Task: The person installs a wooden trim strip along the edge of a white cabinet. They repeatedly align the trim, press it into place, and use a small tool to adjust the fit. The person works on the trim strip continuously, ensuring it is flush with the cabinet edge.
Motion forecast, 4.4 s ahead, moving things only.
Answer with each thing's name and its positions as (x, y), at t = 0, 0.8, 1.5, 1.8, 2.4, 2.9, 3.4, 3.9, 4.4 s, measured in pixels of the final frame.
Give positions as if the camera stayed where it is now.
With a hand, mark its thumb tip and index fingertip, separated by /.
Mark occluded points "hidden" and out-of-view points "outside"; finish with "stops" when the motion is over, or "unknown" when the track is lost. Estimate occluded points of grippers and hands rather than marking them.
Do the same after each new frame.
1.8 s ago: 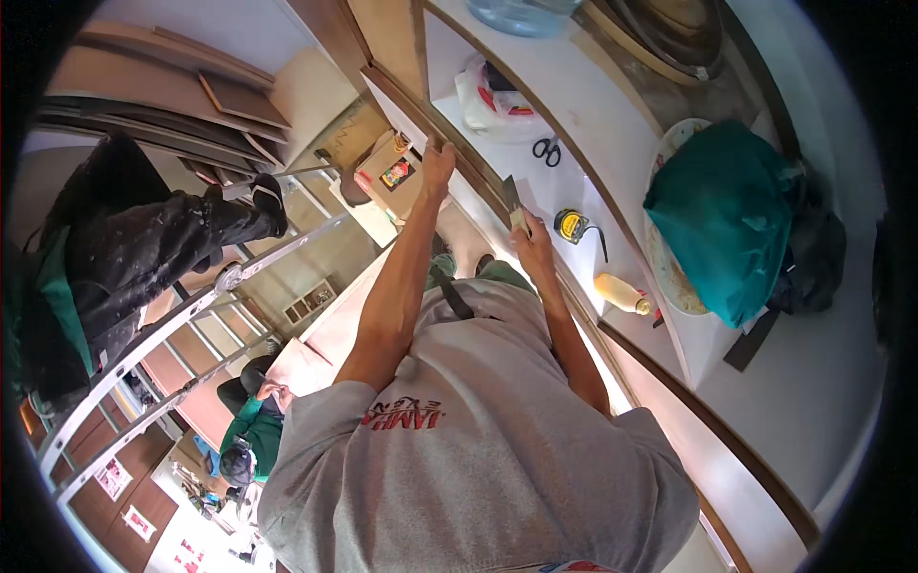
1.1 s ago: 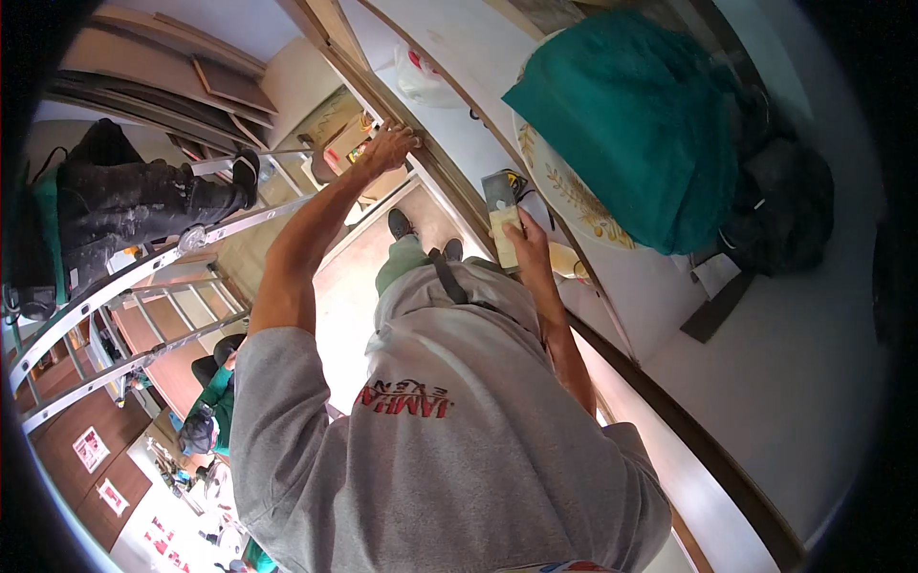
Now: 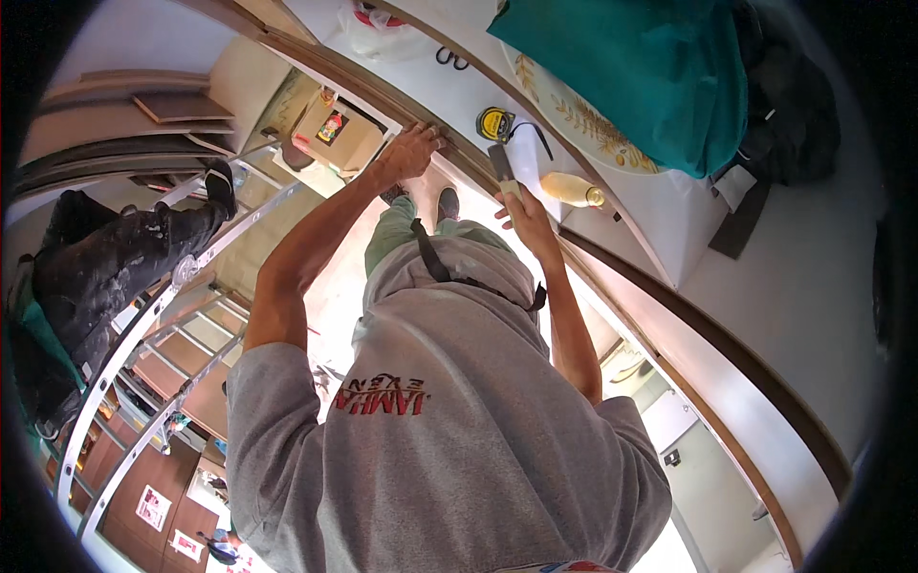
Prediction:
flat-bladed hand tool with pale handle: (506, 178) (517, 165) (529, 204) (531, 208) (525, 200) (526, 199) (520, 198) stops
left hand: (426, 155)/(443, 140) (499, 205)/(508, 195) (491, 226)/(501, 211) (517, 218)/(522, 219) (525, 192)/(543, 210) (520, 193)/(532, 208) (516, 186)/(524, 202) (511, 183)/(519, 198) (510, 181)/(516, 194)
right hand: (508, 194)/(503, 184) (531, 186)/(523, 169) (539, 217)/(533, 198) (537, 211)/(531, 198) (533, 206)/(524, 200) (537, 204)/(529, 195) (533, 205)/(524, 194) (529, 206)/(523, 194) (526, 200)/(520, 192)

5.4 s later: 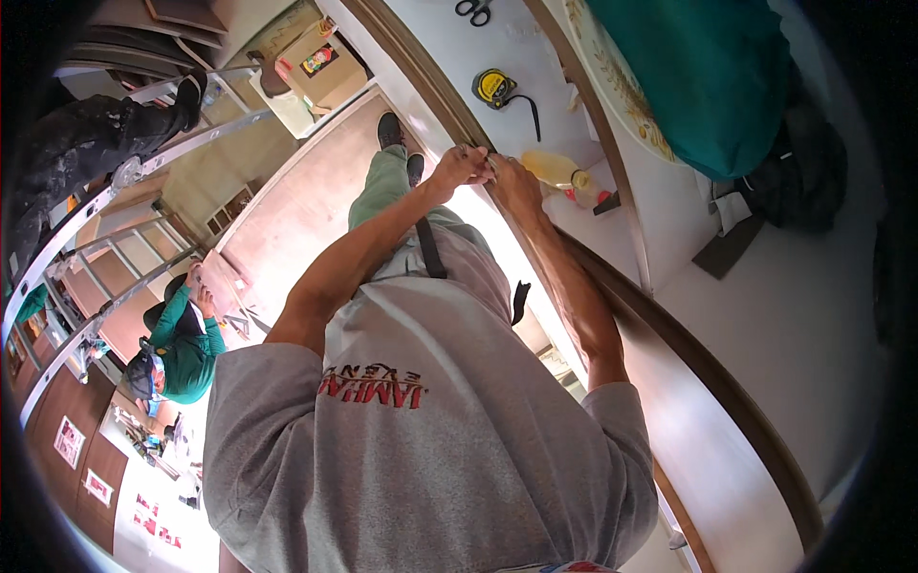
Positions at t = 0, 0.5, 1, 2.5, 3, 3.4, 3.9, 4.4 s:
left hand: (485, 148)/(485, 160) (484, 149)/(482, 161) (458, 158)/(462, 154) (449, 142)/(456, 134) (483, 147)/(478, 154) (485, 142)/(478, 150) (482, 140)/(475, 147) (478, 137)/(469, 145)

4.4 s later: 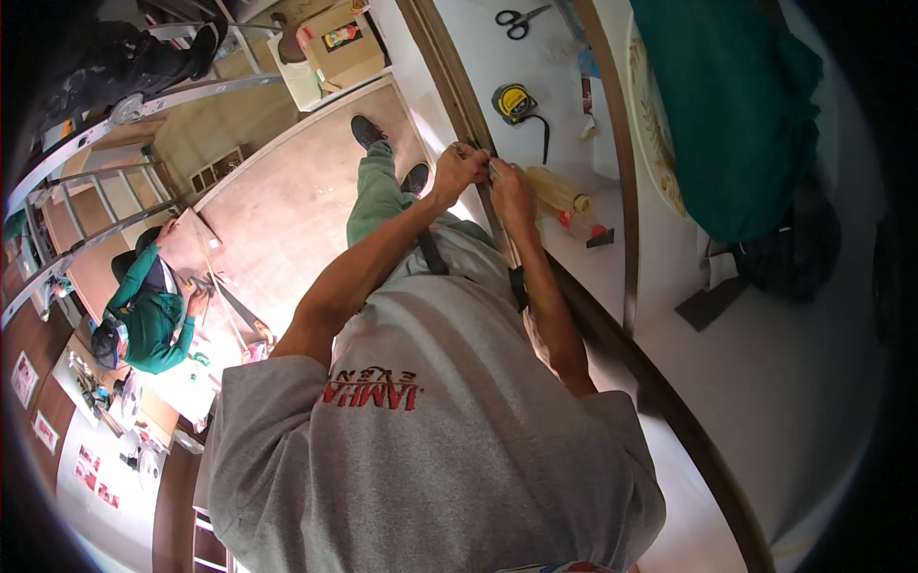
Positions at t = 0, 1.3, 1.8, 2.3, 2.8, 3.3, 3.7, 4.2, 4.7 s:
flat-bladed hand tool with pale handle: (488, 163) (482, 160) (484, 152) (482, 152) (480, 149) (479, 143) (477, 141) stops
left hand: (487, 150)/(475, 156) (483, 146)/(474, 149) (485, 142)/(474, 145) (482, 140)/(473, 141) (480, 138)/(472, 140) (479, 132)/(470, 134) (476, 134)/(468, 133) (473, 125)/(464, 127) (469, 126)/(463, 125)
right hand: (496, 175)/(494, 159) (488, 169)/(488, 158) (492, 162)/(489, 150) (490, 161)/(488, 147) (485, 159)/(485, 144) (486, 152)/(483, 136) (480, 155)/(481, 140) (480, 153)/(481, 136) (476, 150)/(478, 131)

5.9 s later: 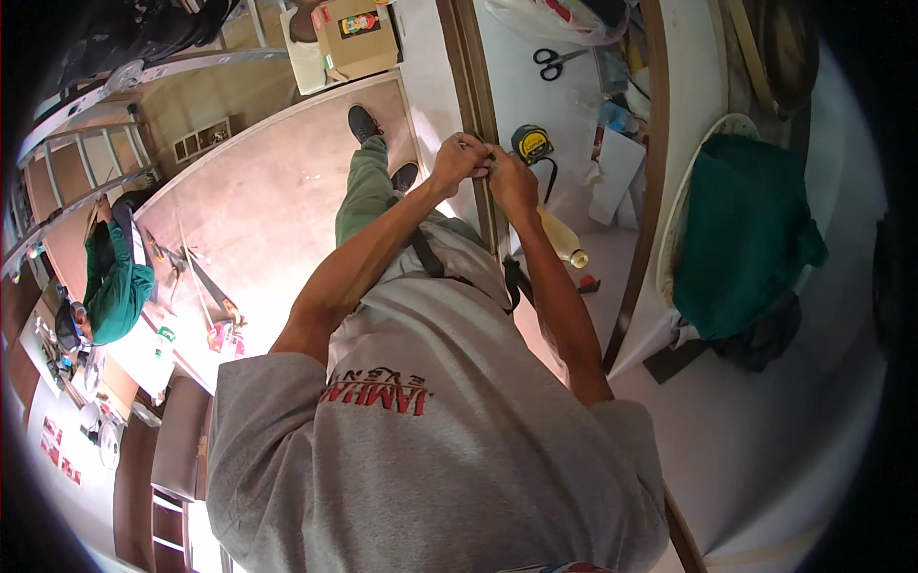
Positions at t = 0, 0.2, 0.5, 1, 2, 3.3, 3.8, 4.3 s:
flat-bladed hand tool with pale handle: (489, 159) (488, 156) (486, 155) (484, 153) (485, 147) (499, 178) (486, 153) (491, 159)
left hand: (488, 148)/(480, 145) (485, 147)/(477, 143) (483, 146)/(476, 141) (480, 146)/(474, 141) (457, 134)/(458, 126) (460, 130)/(469, 130) (466, 120)/(470, 115) (494, 149)/(482, 164)
right hand: (497, 167)/(493, 149) (492, 166)/(491, 149) (491, 165)/(492, 152) (489, 166)/(491, 154) (489, 164)/(496, 145) (503, 192)/(509, 172) (492, 173)/(493, 156) (494, 170)/(495, 162)

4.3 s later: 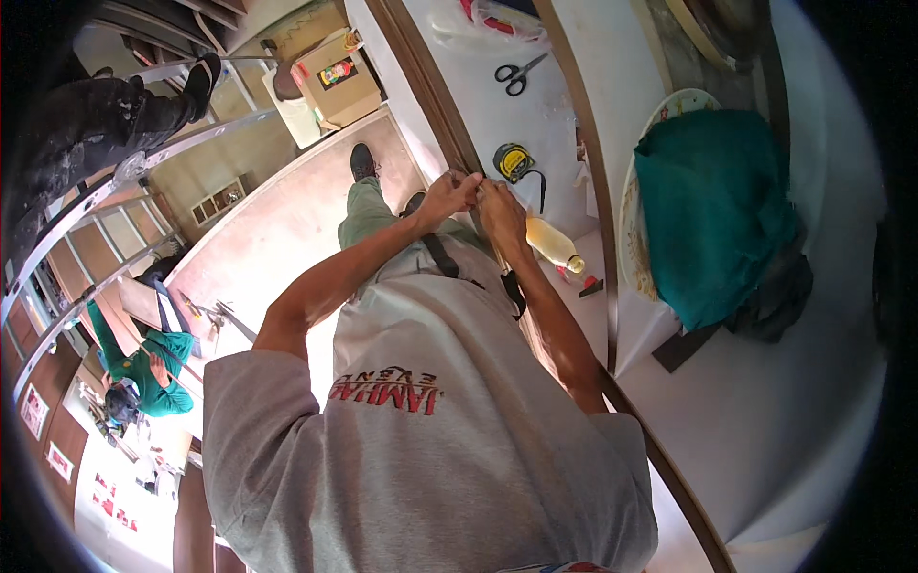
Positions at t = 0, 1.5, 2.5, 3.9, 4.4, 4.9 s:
left hand: (479, 175)/(472, 191) (477, 168)/(467, 171) (474, 176)/(469, 177) (474, 171)/(465, 167) stops
right hand: (485, 194)/(485, 186) (484, 193)/(484, 183) (479, 190)/(477, 180) (483, 184)/(476, 173) stops

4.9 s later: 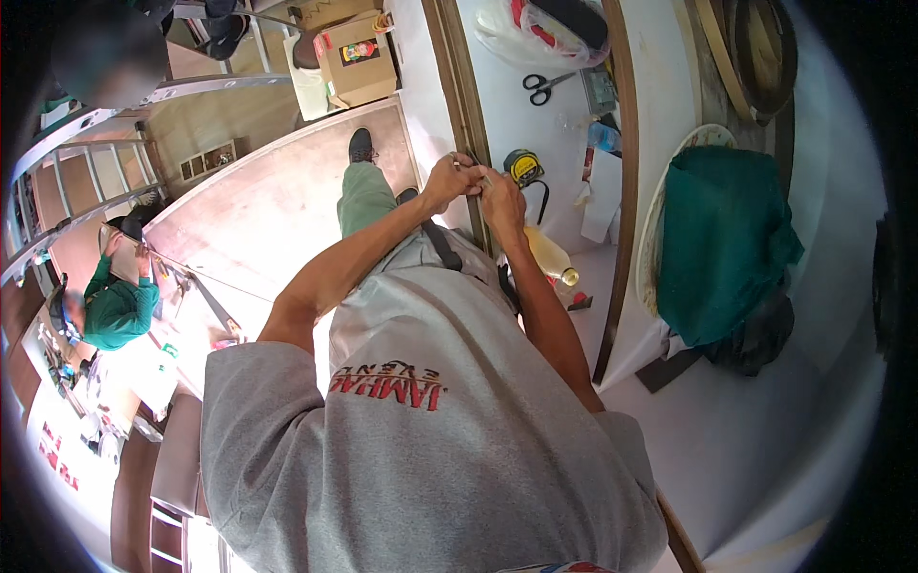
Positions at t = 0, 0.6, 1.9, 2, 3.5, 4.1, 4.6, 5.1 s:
flat-bladed hand tool with pale handle: (482, 178) (475, 172) (477, 164) (477, 167) (477, 154) (495, 162) (484, 171) (481, 175)
left hand: (484, 168)/(471, 164) (479, 164)/(467, 158) (478, 157)/(466, 150) (478, 158)/(465, 150) (475, 143)/(461, 135) (388, 21)/(391, 9) (150, 169)/(144, 139) (169, 173)/(158, 136)
right hand: (487, 184)/(485, 168) (481, 182)/(480, 168) (481, 172)/(481, 161) (480, 175)/(481, 163) (478, 158)/(480, 148) (495, 177)/(501, 162) (488, 183)/(493, 169) (484, 193)/(492, 176)

